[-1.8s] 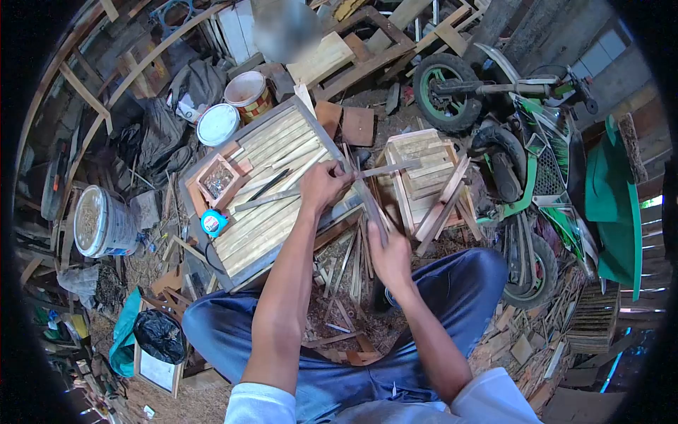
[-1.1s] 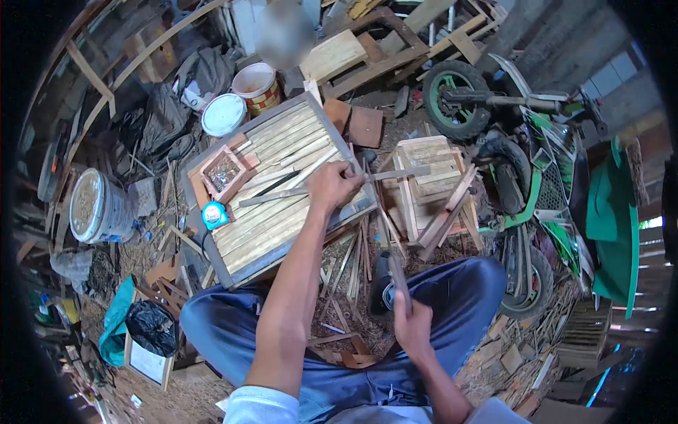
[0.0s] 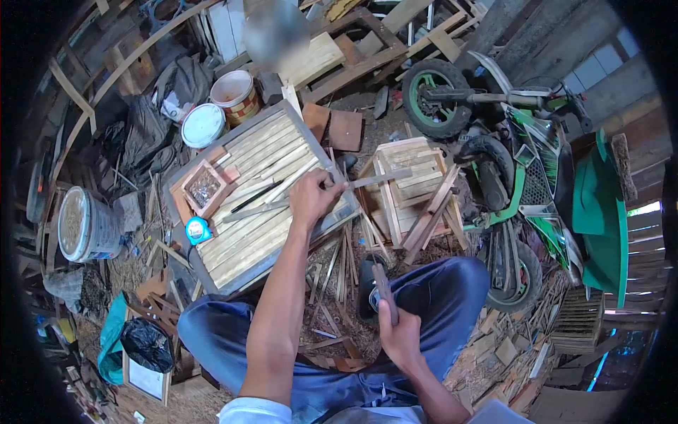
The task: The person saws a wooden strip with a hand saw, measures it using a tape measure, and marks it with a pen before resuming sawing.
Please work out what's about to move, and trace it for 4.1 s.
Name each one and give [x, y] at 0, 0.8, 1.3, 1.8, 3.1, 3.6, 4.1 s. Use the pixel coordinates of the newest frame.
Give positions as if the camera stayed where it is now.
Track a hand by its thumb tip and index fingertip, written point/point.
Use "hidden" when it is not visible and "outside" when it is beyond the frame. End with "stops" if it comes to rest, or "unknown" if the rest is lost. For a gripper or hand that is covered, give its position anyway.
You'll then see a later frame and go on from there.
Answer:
hand saw with wooden handle: [377, 266] [353, 190] [355, 192] [355, 200] [378, 266] [379, 264] [379, 254]
right hand: [379, 299]/[380, 313] [356, 216]/[359, 235] [356, 219]/[360, 238] [361, 232]/[364, 249] [384, 301]/[385, 317] [383, 297]/[382, 310] [383, 291]/[382, 297]

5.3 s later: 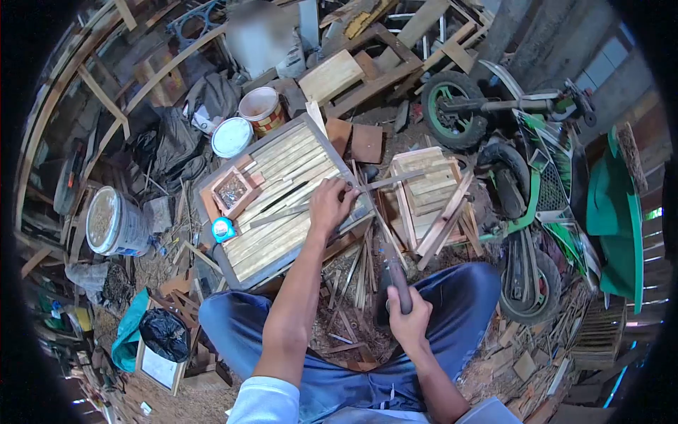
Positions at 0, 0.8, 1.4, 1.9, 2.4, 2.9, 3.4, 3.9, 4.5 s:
hand saw with wooden handle: [389, 250] [391, 235] [388, 241] [376, 224] [383, 242] [367, 194] [363, 191] [374, 189] [387, 247]
right hand: [389, 289]/[395, 298] [392, 276]/[396, 287] [391, 285]/[394, 287] [383, 263]/[386, 273] [381, 284]/[386, 288] [374, 235]/[382, 247] [364, 229]/[370, 238] [372, 222]/[376, 235] [388, 283]/[389, 286]

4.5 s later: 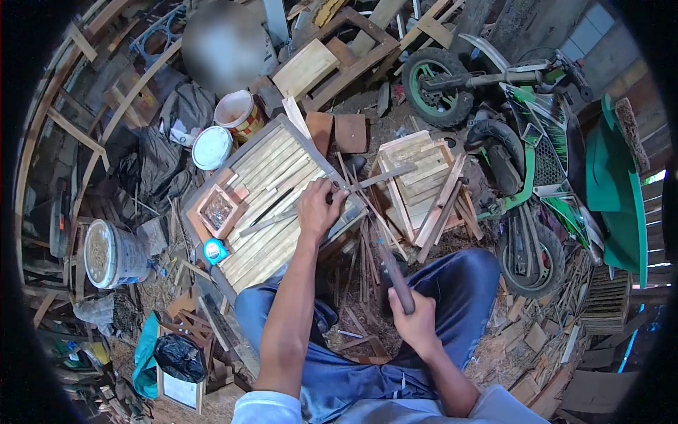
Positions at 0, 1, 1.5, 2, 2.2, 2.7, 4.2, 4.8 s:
hand saw with wooden handle: [383, 250] [388, 265] [390, 255] [369, 215] [365, 202] [367, 211] [389, 254] [372, 214]
right hand: [389, 288]/[390, 289] [393, 303]/[395, 292] [396, 301]/[397, 301] [377, 252]/[384, 266] [369, 239]/[376, 254] [369, 241]/[377, 255] [393, 301]/[395, 302] [379, 257]/[383, 265]

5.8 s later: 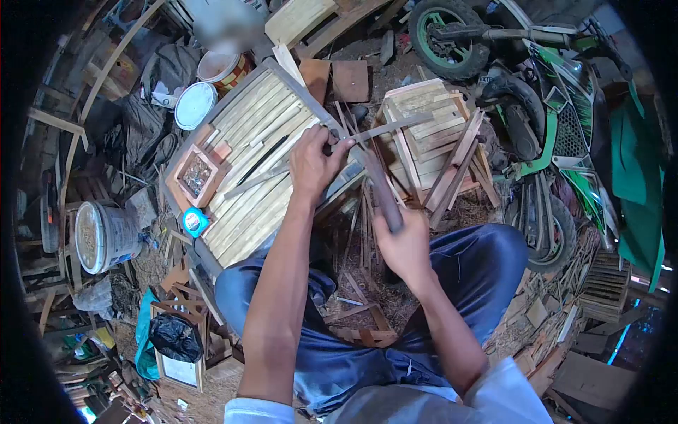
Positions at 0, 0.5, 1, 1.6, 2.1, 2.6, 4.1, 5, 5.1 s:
hand saw with wooden handle: [370, 158] [381, 179] [394, 211] [403, 217] [389, 194] [379, 170] [399, 194] [391, 193] [398, 196]
left hand: [353, 143]/[329, 146] [351, 143]/[329, 145] [351, 142]/[329, 146] [352, 145]/[330, 148] [352, 143]/[328, 148] [352, 144]/[332, 149] [351, 144]/[330, 148] [326, 116]/[314, 99] [324, 115]/[310, 95]
right hand: [377, 212]/[384, 226] [392, 234]/[397, 246] [400, 265]/[404, 272] [407, 287]/[407, 287] [401, 255]/[406, 265] [381, 226]/[390, 232] [410, 254]/[413, 256] [408, 258]/[414, 265] [415, 263]/[422, 271]

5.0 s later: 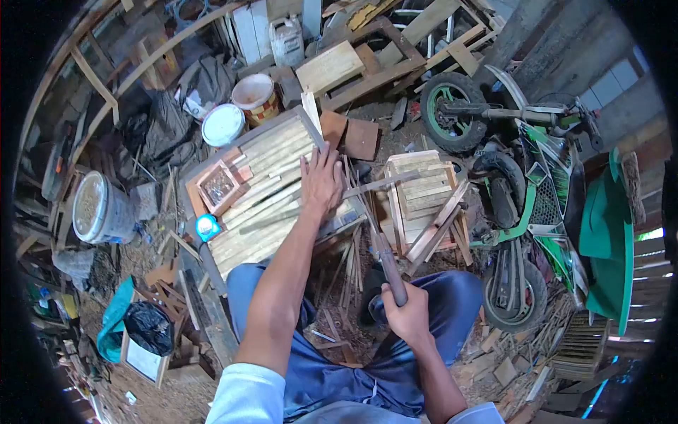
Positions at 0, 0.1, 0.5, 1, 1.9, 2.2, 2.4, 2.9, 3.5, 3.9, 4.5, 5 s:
hand saw with wooden handle: [379, 235] [384, 239] [381, 235] [391, 252] [380, 227] [383, 257] [368, 202] [365, 199] [384, 263] [384, 263] [365, 227] [372, 235]
left hand: [338, 167]/[332, 151] [338, 166]/[329, 148] [335, 166]/[318, 147] [336, 166]/[318, 149] [337, 165]/[321, 149] [337, 163]/[320, 147] [339, 165]/[323, 150] stops
right hand: [385, 287]/[389, 295] [390, 291]/[395, 300] [388, 283]/[395, 294] [394, 304]/[398, 304] [385, 276]/[389, 284] [386, 310]/[388, 316] [372, 246]/[377, 258] [368, 247]/[375, 257] [385, 313]/[384, 311] [382, 311]/[381, 306] [360, 280]/[367, 290] [372, 291]/[377, 302]

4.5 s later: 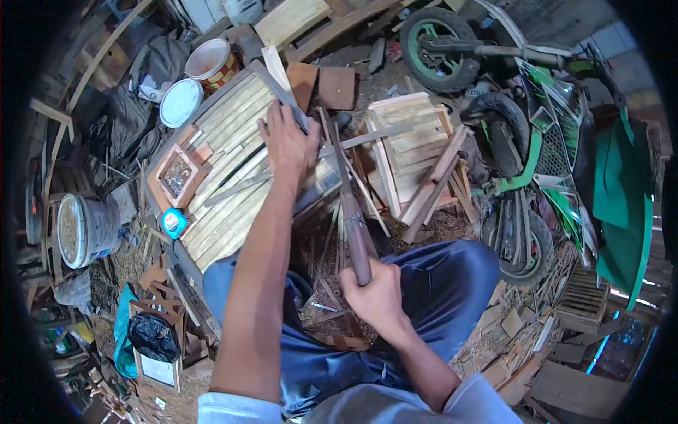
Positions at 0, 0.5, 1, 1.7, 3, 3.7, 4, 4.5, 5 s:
hand saw with wooden handle: [349, 198] [359, 207] [370, 228] [374, 240] [344, 157] [360, 207] [371, 237] [353, 193] [377, 241]
right hand: [351, 266]/[360, 275] [366, 278]/[374, 288] [369, 286]/[377, 296] [370, 288]/[377, 299] [352, 217]/[362, 233] [362, 266]/[369, 276] [370, 288]/[374, 289] [357, 261]/[364, 266] [378, 306]/[381, 306]

